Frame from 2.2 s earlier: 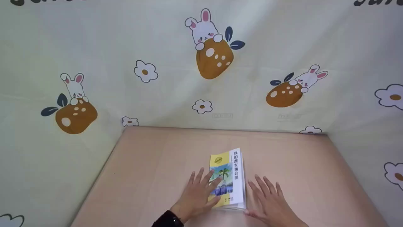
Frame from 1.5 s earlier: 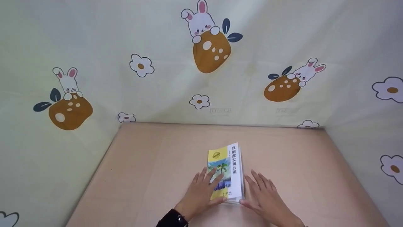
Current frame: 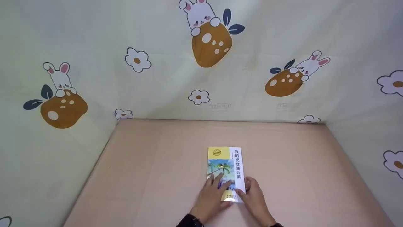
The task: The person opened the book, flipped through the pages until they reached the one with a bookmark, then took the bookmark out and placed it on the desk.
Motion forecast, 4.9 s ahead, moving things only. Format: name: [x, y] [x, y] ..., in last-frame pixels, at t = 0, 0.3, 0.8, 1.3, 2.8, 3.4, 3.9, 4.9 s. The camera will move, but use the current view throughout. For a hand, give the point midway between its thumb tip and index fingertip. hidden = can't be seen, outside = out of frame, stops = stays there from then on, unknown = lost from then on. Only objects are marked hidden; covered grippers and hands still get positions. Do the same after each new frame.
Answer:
paperback book with yellow and white cover: [225, 174] [226, 174] [226, 173] [226, 174] [226, 172] [222, 170] [215, 171] [212, 173]
left hand: [229, 193] [229, 194] [229, 194] [229, 195] [222, 182] [196, 172] [209, 184] [227, 184]

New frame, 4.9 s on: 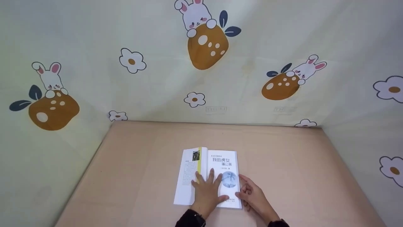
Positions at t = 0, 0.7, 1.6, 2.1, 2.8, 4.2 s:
left hand: [222, 189] [222, 186] [221, 186] [225, 196] [220, 193] [188, 198]

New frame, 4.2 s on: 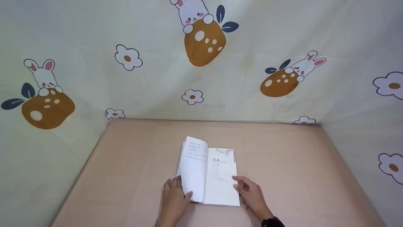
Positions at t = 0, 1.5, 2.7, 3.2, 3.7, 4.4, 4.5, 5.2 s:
left hand: [186, 196] [218, 189] stops

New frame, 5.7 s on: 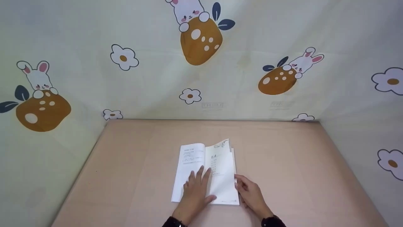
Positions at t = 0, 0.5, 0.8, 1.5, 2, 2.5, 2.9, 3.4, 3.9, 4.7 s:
left hand: [211, 185] [210, 188] [208, 192] [199, 183] [187, 185] [181, 188] [189, 188] [205, 182] [204, 181] [218, 185]

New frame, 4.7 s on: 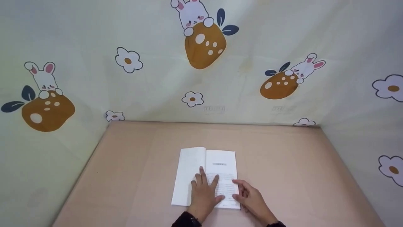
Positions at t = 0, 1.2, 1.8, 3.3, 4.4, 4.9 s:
left hand: [219, 188] [220, 188] [220, 189] [215, 192] [190, 189] [181, 197]

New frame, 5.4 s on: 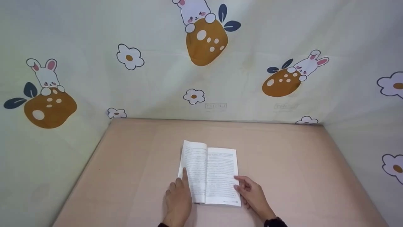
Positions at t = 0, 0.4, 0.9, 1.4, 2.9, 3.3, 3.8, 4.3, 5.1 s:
left hand: [182, 183] [197, 186] [210, 191] [219, 193] [221, 194] [222, 196] [221, 197] [218, 195] [216, 193]

